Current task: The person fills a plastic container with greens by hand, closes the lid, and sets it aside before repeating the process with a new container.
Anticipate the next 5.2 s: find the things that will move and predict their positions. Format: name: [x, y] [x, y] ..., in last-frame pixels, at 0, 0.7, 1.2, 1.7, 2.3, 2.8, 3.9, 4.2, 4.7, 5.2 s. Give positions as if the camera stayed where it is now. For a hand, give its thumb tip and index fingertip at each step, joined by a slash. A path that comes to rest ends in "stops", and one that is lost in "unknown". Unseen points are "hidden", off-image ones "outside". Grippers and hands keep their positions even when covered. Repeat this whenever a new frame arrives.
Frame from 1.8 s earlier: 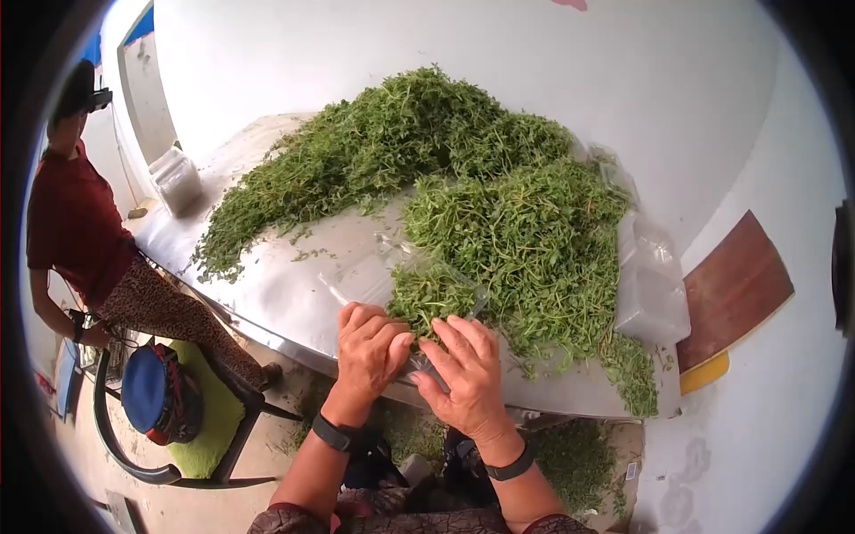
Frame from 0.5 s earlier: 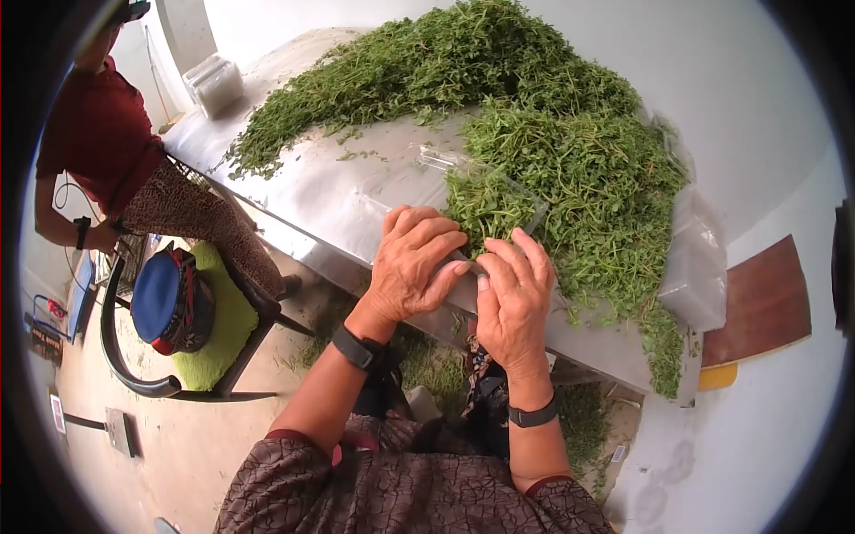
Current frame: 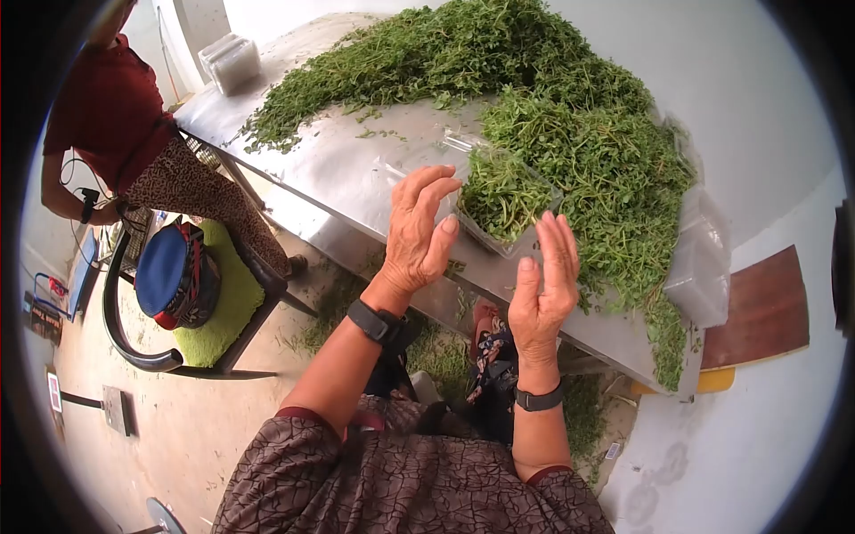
small bunch of green sprigs: hidden hidden hidden hidden hidden [640, 264] [646, 249] [631, 250] [580, 259] [536, 300]
left hand: [456, 218]/[456, 180] [490, 236]/[487, 174] [486, 229]/[479, 171] [476, 221]/[471, 168] [476, 216]/[471, 169] [475, 212]/[469, 168] [471, 215]/[463, 169] [475, 245]/[471, 189] [565, 290]/[548, 215] [538, 304]/[560, 298]
right hand: [526, 256]/[534, 223] [534, 255]/[540, 230] [532, 256]/[546, 224] [640, 260]/[652, 243] [663, 244]/[662, 234] [636, 257]/[645, 243] [650, 252]/[649, 258] [637, 255]/[633, 259] [569, 279]/[564, 271] [524, 340]/[522, 327]

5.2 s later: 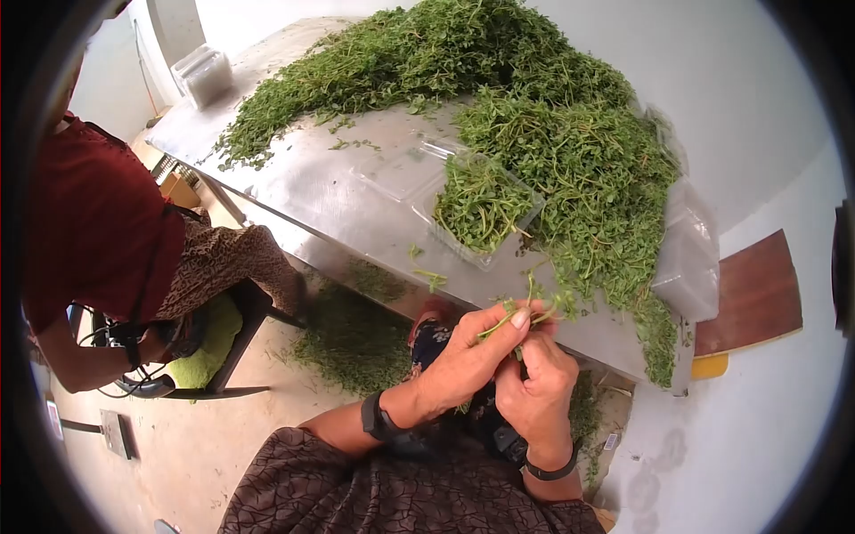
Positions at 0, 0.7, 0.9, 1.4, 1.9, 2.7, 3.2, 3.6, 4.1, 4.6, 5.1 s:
small bunch of green sprigs: [521, 312] [479, 335] [477, 340] [482, 343] [495, 359] [524, 349] [469, 186] [501, 196] [479, 205] hidden hidden
left hand: [523, 317]/[546, 308] [478, 317]/[498, 326] [472, 326]/[492, 338] [487, 335]/[496, 358] [501, 360]/[499, 378] [521, 350]/[528, 341] [471, 175]/[480, 161] [495, 215]/[516, 156] [463, 225]/[472, 179] [450, 226]/[480, 199] [398, 220]/[412, 192]
right hand: [511, 353]/[508, 341] [502, 363]/[506, 348] [496, 371]/[500, 358] [508, 379]/[506, 385] [523, 381]/[525, 390] [549, 355]/[549, 344] [568, 325]/[560, 323] [562, 325]/[556, 321] stops

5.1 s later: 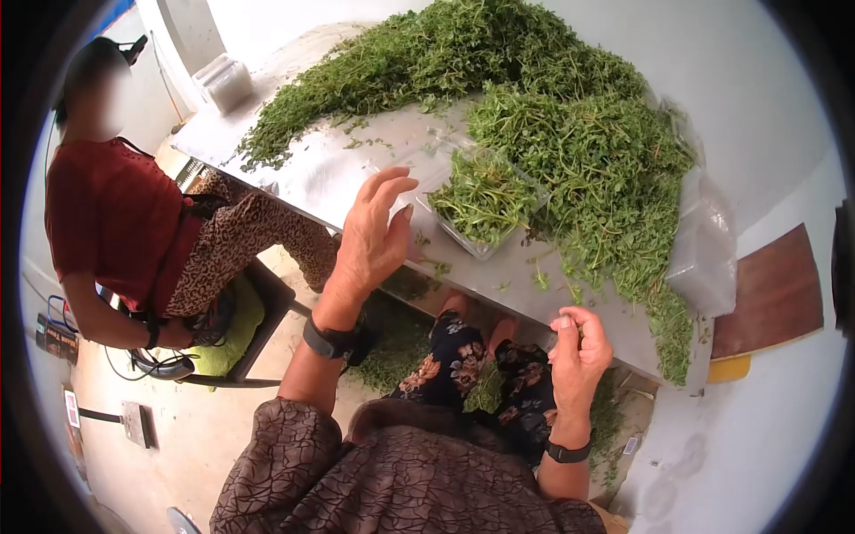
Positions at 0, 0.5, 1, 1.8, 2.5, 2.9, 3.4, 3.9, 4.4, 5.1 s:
clear plastic clamshell container with greens: [485, 202] [485, 202] [488, 200] [517, 224] [515, 220] [521, 232] [528, 242] [534, 243] [536, 252] [531, 258]
left hand: [402, 211]/[414, 184] [388, 191]/[374, 165] [372, 185]/[369, 164] [447, 243]/[437, 194] [486, 201]/[466, 174] [473, 210]/[459, 198] [476, 213]/[467, 215] [491, 197]/[492, 193] [490, 233]/[486, 198] [491, 209]/[485, 185]
right hand: [565, 318]/[561, 313] [509, 299]/[527, 260] [481, 258]/[487, 237] [562, 241]/[579, 214] [544, 233]/[542, 212] [599, 257]/[598, 238] [582, 268]/[593, 247] [594, 242]/[592, 236] [607, 254]/[605, 242] [596, 259]/[602, 239]

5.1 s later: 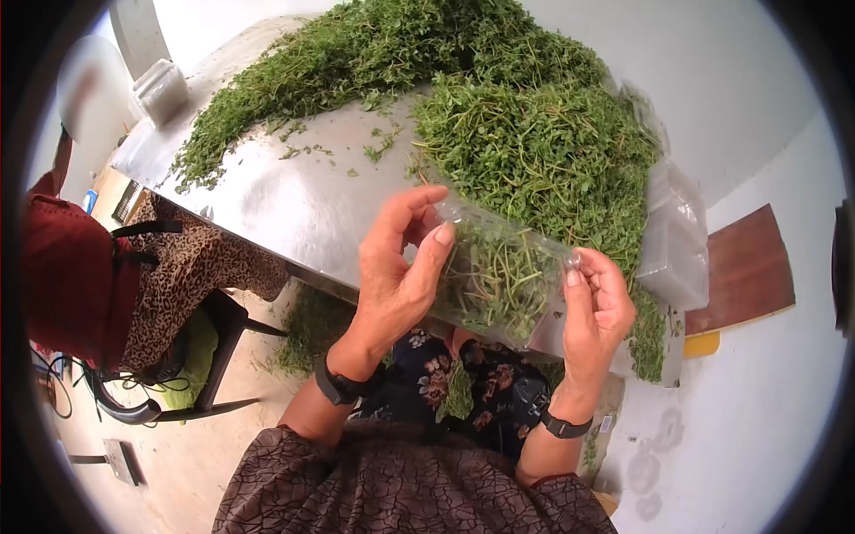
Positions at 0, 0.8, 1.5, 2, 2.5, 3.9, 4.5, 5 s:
clear plastic clamshell container with greens: [497, 276] [495, 294] [493, 299] [493, 297] [489, 343] [464, 390] [501, 299] [509, 293]
left hand: [450, 229]/[441, 201] [432, 251]/[428, 244] [437, 268]/[426, 240] [441, 241]/[438, 234] [435, 275]/[429, 284] [420, 311]/[423, 319] [465, 349]/[460, 281] [517, 311]/[524, 272]
right hand: [569, 274]/[575, 252] [564, 296]/[573, 278] [564, 307]/[574, 298] [567, 299]/[574, 293] [570, 325]/[573, 325] [553, 372]/[549, 380] [541, 345]/[526, 348] [562, 326]/[573, 306]

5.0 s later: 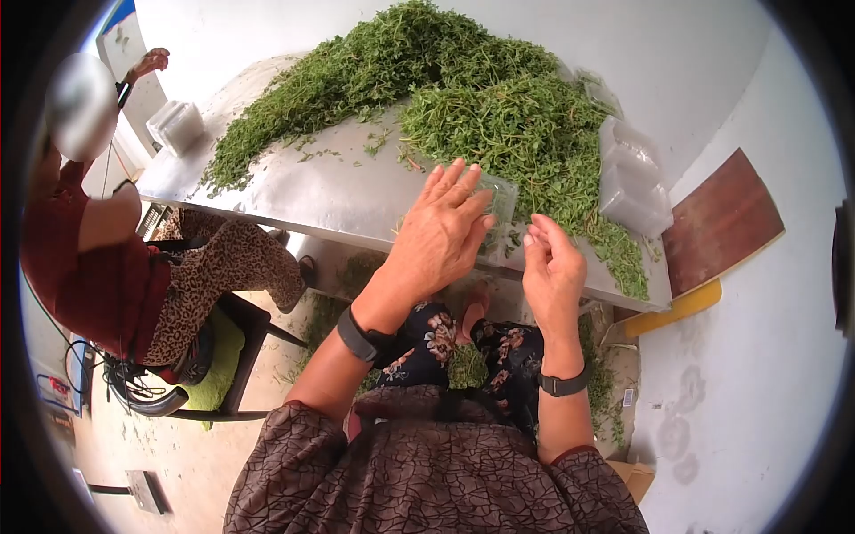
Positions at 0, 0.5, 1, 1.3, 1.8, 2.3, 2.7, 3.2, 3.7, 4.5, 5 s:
clear plastic clamshell container with greens: [474, 207] [473, 215] [472, 214] [472, 214] [471, 215] [473, 213] [472, 213] [470, 217] [468, 213] [466, 213] [446, 211]
single thin green stem: hidden hidden [508, 226] [511, 229] [549, 231] hidden hidden hidden hidden hidden hidden
right hand: [528, 237]/[534, 221] [518, 233]/[517, 218] [518, 230]/[519, 221] [520, 232]/[518, 224] [566, 240]/[564, 240] [554, 233]/[565, 213] [532, 244]/[538, 225] [508, 251]/[518, 213] [507, 253]/[513, 216] [537, 245]/[533, 215] [482, 231]/[477, 199]

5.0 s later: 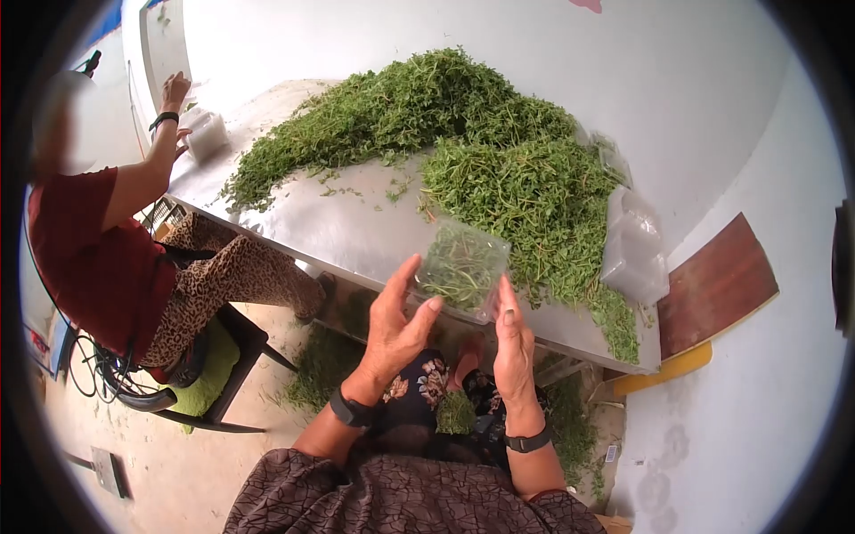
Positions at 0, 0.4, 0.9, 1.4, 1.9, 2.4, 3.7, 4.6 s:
clear plastic clamshell container with greens: [461, 270] [416, 254] [421, 247] [397, 215] [391, 184] stops
left hand: [437, 300]/[417, 256] [397, 291]/[367, 250] [435, 293]/[418, 246] [411, 247]/[395, 207] [409, 209]/[384, 167] [418, 231]/[400, 198] [417, 242]/[418, 210] [418, 242]/[412, 218]
right hand: [493, 294]/[490, 261] [493, 304]/[491, 276] [535, 305]/[525, 293] [518, 313]/[516, 301] [518, 314]/[519, 304] [513, 317]/[515, 305] [503, 323]/[507, 306] [626, 267]/[632, 259]

